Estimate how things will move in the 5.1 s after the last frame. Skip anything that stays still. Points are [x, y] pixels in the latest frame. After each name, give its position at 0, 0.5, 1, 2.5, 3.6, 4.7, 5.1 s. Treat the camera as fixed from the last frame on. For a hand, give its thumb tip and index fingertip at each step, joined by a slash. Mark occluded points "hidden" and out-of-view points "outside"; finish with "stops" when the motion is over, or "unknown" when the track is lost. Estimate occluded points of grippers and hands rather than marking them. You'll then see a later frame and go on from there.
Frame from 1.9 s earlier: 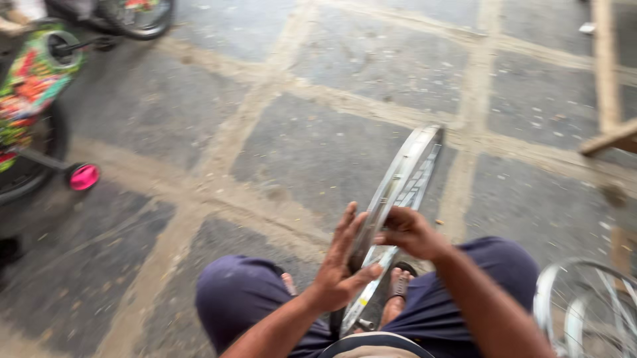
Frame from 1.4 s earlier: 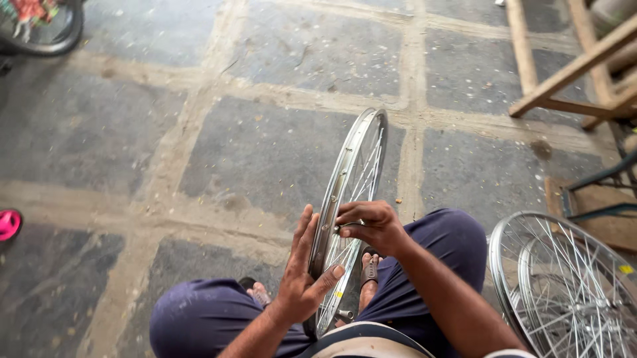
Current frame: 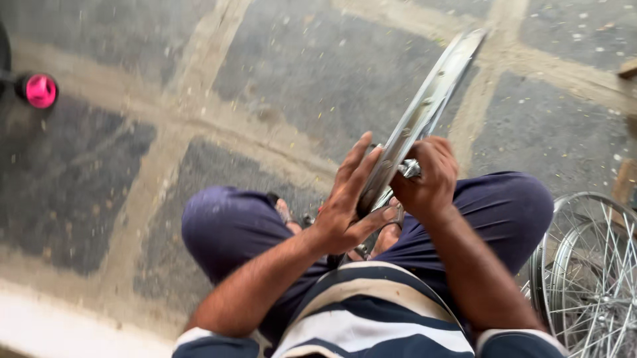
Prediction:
silver spoked bicycle wheel: [410, 134] [407, 133] [406, 132] [408, 134] [415, 141] [401, 132] [394, 128]
small metal spoke wrench: [409, 169] [408, 167] hidden [407, 132] [400, 178] [392, 174] [403, 172]
left hand: [391, 212]/[376, 151] [390, 218]/[374, 155] [391, 219]/[374, 155] [392, 215]/[374, 154] [391, 221]/[375, 159] [404, 186]/[379, 102] [366, 207]/[361, 128]
right hand: [387, 164]/[398, 154] [397, 168]/[389, 152] [400, 173]/[381, 149] [394, 174]/[383, 149] [380, 183]/[389, 169] [379, 179]/[387, 158] [383, 178]/[394, 162]

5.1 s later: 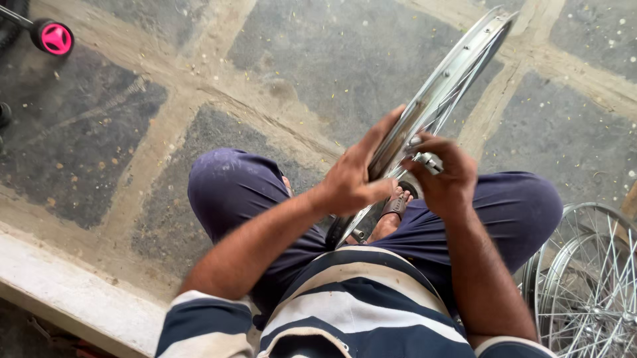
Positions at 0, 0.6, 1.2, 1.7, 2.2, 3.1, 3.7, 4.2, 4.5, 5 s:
silver spoked bicycle wheel: [428, 111] [421, 121] [423, 131] [427, 128] [425, 124] [427, 123] [422, 125] [433, 130] [434, 128] [434, 140]
small metal spoke wrench: [426, 160] [420, 170] [414, 180] [417, 171] [416, 172] [414, 172] [419, 168] [423, 164] [406, 174] hidden
left hand: [385, 189]/[394, 107] [399, 201]/[390, 133] [401, 207]/[396, 142] [402, 206]/[393, 145] [398, 205]/[392, 145] [399, 204]/[389, 143] [392, 189]/[396, 108] [396, 201]/[400, 129] [395, 202]/[391, 135] [399, 210]/[392, 144]
right hand: [405, 163]/[419, 149] [408, 170]/[398, 149] [419, 180]/[410, 159] [394, 184]/[394, 169] [404, 177]/[391, 163] [394, 168]/[407, 159] [414, 172]/[416, 160] [409, 169]/[413, 151] [387, 168]/[408, 159] [386, 174]/[397, 154]

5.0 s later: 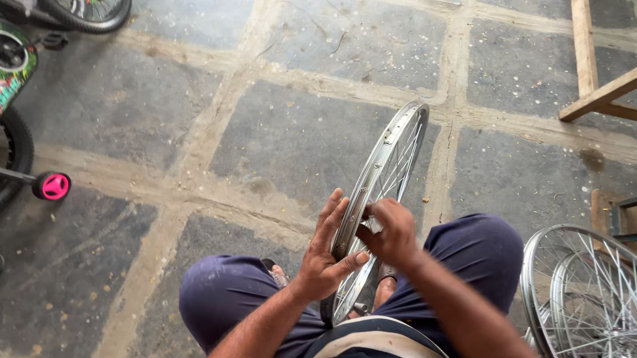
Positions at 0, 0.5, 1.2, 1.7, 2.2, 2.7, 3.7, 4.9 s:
silver spoked bicycle wheel: [376, 191] [371, 185] [364, 184] [366, 188] [370, 188] [371, 189] [371, 186] [377, 186]
right hand: [352, 227]/[355, 208] [352, 217]/[351, 207] [379, 221]/[376, 213] [364, 223]/[362, 209] [365, 228]/[359, 214] [362, 208]/[377, 209] [376, 210]/[360, 197] [368, 215]/[361, 206]

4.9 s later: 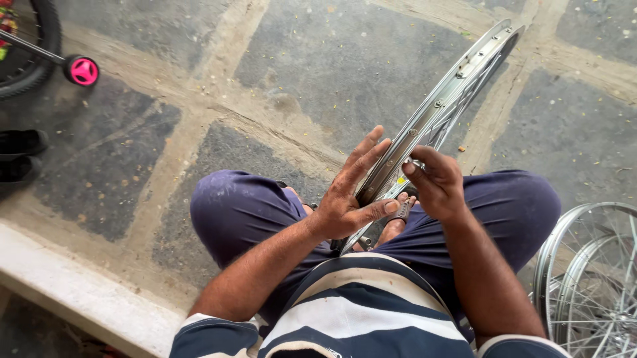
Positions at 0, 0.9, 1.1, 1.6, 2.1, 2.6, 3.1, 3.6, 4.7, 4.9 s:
silver spoked bicycle wheel: [423, 129] [420, 128] [422, 131] [399, 123] [403, 131] [397, 131] [398, 133] [392, 134] [403, 129] [401, 128]
small metal spoke wrench: [414, 164] [402, 176] [397, 172] [385, 164] [385, 163] [384, 161] [393, 168] hidden [405, 167] [403, 171]
left hand: [395, 208]/[386, 144] [383, 212]/[370, 141] [406, 185]/[404, 99] [368, 194]/[367, 121] [382, 203]/[376, 127] [386, 197]/[365, 121] [387, 201]/[358, 120] [381, 201]/[348, 121] [391, 206]/[368, 122] [390, 204]/[367, 123]
right hand: [403, 162]/[398, 151] [383, 165]/[396, 161] [394, 185]/[395, 175] [383, 174]/[388, 159] [389, 175]/[385, 144] [380, 175]/[383, 156] [376, 163]/[390, 147] [354, 171]/[348, 151] [374, 163]/[384, 138] [373, 159]/[403, 162]

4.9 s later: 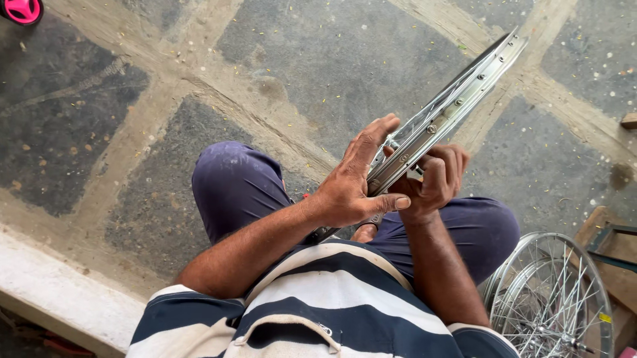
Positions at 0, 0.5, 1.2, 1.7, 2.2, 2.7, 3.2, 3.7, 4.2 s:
silver spoked bicycle wheel: [428, 131] [426, 130] [429, 131] [432, 131] [433, 128] [428, 123] [431, 124] [435, 127] [414, 125]
small metal spoke wrench: [416, 173] [418, 167] [420, 168] [421, 169] [417, 172] [418, 170] [419, 168] [420, 166] [421, 141]
left hand: [407, 207]/[391, 120] [403, 205]/[387, 120] [404, 207]/[386, 123] [403, 209]/[388, 124] [403, 207]/[384, 125] [432, 152]/[436, 71] [395, 196]/[399, 124] [405, 202]/[403, 122] [391, 170]/[400, 90]
right hand: [386, 157]/[416, 164] [391, 166]/[398, 141] [408, 177]/[401, 144] [399, 166]/[404, 151] [392, 153]/[421, 155] [406, 163]/[406, 158] [414, 146]/[406, 137] [394, 140]/[419, 150] [424, 154]/[431, 142]

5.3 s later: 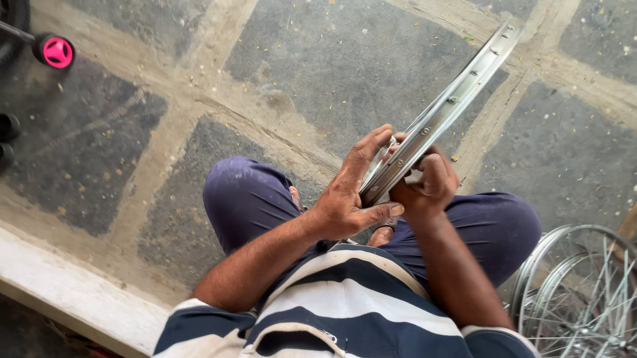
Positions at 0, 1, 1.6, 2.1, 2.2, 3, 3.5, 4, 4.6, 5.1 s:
silver spoked bicycle wheel: [423, 134] [414, 138] [414, 139] [415, 148] [419, 148] [427, 146] [429, 135] [425, 136] stops
small metal spoke wrench: [413, 177] hidden [398, 172] [406, 174] [407, 174] [418, 173] [426, 172] [423, 172] [416, 180] [410, 173]
left hand: [399, 213]/[385, 135] [395, 210]/[386, 137] [394, 212]/[383, 138] [399, 220]/[390, 149] [399, 219]/[390, 150] [403, 216]/[398, 146] [405, 219]/[403, 147] [401, 216]/[388, 138] [401, 217]/[384, 136] [397, 215]/[380, 137]
right hand: [384, 159]/[405, 163] [368, 161]/[370, 143] [377, 165]/[397, 163] [406, 182]/[390, 164] [388, 186]/[386, 162] [410, 183]/[397, 163] [394, 170]/[407, 151] [411, 171]/[412, 155] [383, 165]/[410, 167] [396, 182]/[394, 151]

